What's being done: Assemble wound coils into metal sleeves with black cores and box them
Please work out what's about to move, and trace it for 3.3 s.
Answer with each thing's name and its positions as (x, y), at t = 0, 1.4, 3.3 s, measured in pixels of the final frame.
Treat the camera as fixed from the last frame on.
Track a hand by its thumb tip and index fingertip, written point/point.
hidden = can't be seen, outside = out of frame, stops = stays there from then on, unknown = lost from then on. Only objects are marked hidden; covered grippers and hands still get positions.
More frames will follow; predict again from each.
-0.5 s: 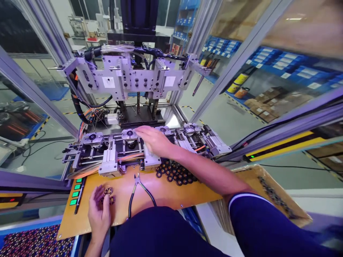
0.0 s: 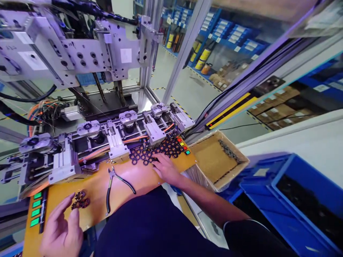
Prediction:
left hand: (78, 208)/(67, 196) (72, 200)/(54, 198) unknown
right hand: (153, 165)/(150, 164) (127, 113)/(126, 116) (141, 170)/(139, 171)

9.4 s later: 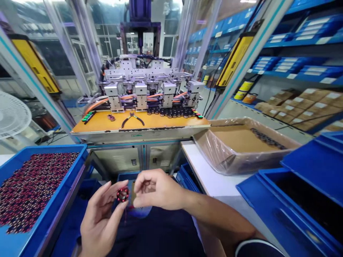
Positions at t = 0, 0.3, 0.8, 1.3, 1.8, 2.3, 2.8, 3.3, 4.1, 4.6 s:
red wound coil in metal sleeve: (123, 195) (128, 184) (128, 185) (130, 183) (134, 186) (134, 192) (135, 193) (141, 201) (140, 198) (138, 198)
left hand: (123, 200)/(110, 183) (129, 190)/(116, 173) (127, 190)/(123, 178) (130, 191)/(126, 178) (132, 192)/(131, 184) (133, 193)/(132, 187) (133, 196)/(134, 187) (138, 205)/(137, 192) (140, 202)/(138, 193) (137, 203)/(137, 193)
right hand: (131, 213)/(136, 197) (128, 184)/(136, 182) (131, 188)/(138, 182) (133, 179)/(138, 186) (134, 185)/(141, 182) (135, 177)/(144, 179) (143, 184)/(147, 182) (130, 192)/(135, 192) (142, 190)/(143, 195) (143, 192)/(143, 197)

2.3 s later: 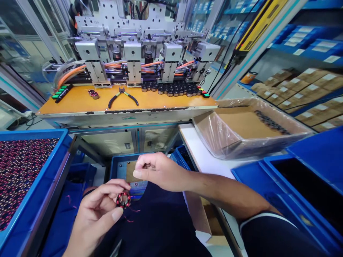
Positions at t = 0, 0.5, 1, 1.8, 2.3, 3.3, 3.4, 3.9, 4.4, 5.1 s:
red wound coil in metal sleeve: (124, 200) (125, 201) (135, 210) (132, 207) (130, 209) (125, 215) (126, 216) (126, 210) (127, 198) (128, 222)
left hand: (123, 204)/(121, 191) (123, 205)/(124, 190) (131, 217)/(129, 194) (133, 214)/(130, 198) (128, 216)/(128, 202) (119, 226)/(129, 201) (119, 228)/(129, 202) (126, 223)/(131, 201) (128, 205)/(129, 194) (126, 223)/(132, 210)
right hand: (125, 183)/(138, 179) (137, 191)/(142, 184) (119, 203)/(126, 202) (136, 196)/(137, 202) (136, 202)/(137, 207) (141, 212)/(138, 203) (138, 219)/(135, 207) (133, 211)/(133, 208) (136, 200)/(136, 202) (136, 211)/(132, 225)

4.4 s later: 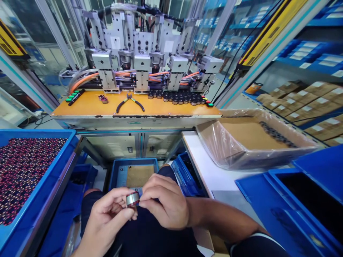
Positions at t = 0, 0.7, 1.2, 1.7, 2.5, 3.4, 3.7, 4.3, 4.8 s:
red wound coil in metal sleeve: (132, 199) (132, 223) (128, 215) (125, 200) (128, 197) (127, 192) (135, 184) (136, 189) (132, 188)
left hand: (133, 207)/(133, 196) (131, 223)/(136, 212) (115, 231)/(122, 209) (124, 227)/(118, 209) (127, 205)/(117, 207) (124, 196)/(120, 192) (120, 182)/(118, 176) (134, 197)/(136, 186) (131, 196)/(135, 189)
right hand: (141, 202)/(141, 204) (141, 212)/(137, 224) (138, 205)/(135, 216) (136, 194)/(136, 203) (133, 189)/(136, 195) (130, 202)/(125, 196) (138, 185)/(138, 180) (140, 199)/(139, 198) (156, 191)/(152, 192)

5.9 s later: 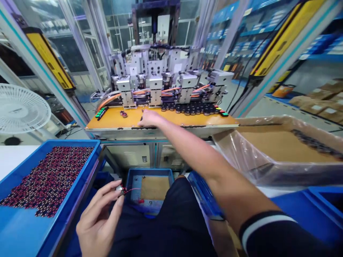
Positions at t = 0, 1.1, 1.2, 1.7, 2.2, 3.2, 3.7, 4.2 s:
red wound coil in metal sleeve: (121, 189) (131, 193) (131, 193) (132, 192) (134, 191) (134, 194) (128, 193) (54, 227)
wire cutters with black and green handles: (144, 118) (151, 207) (151, 206) (154, 200) (161, 205) (156, 205) (151, 147) (143, 116)
left hand: (122, 201)/(122, 194) (126, 201)/(128, 195) (127, 202)/(128, 195) (127, 201)/(129, 195) (131, 204)/(119, 191) (131, 205)/(120, 191) (125, 195)/(123, 189) (56, 227)/(61, 217)
right hand: (138, 126)/(144, 116) (156, 227)/(141, 198) (155, 224)/(140, 196) (160, 218)/(142, 195) (172, 234)/(151, 213) (170, 233)/(157, 225) (157, 158)/(143, 143) (142, 117)/(145, 115)

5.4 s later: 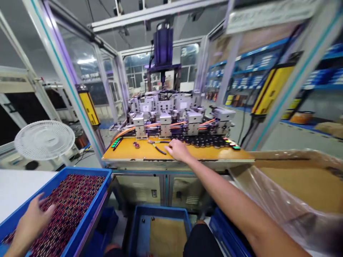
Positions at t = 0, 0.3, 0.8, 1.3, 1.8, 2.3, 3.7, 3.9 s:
red wound coil in metal sleeve: (135, 144) (135, 144) (132, 149) (143, 222) (152, 234) (151, 242) outside outside
left hand: (69, 185)/(64, 180) (131, 146)/(127, 145) (139, 146)/(133, 141) (146, 226)/(135, 202) (152, 242)/(140, 217) (154, 245)/(140, 217) outside/(162, 246) outside/(164, 251)
right hand: (166, 147)/(169, 148) (167, 147)/(170, 145) (167, 146)/(170, 144) (159, 201)/(153, 192) outside/(168, 247) (164, 248)/(169, 242) (172, 252)/(180, 252) (173, 249)/(174, 239)

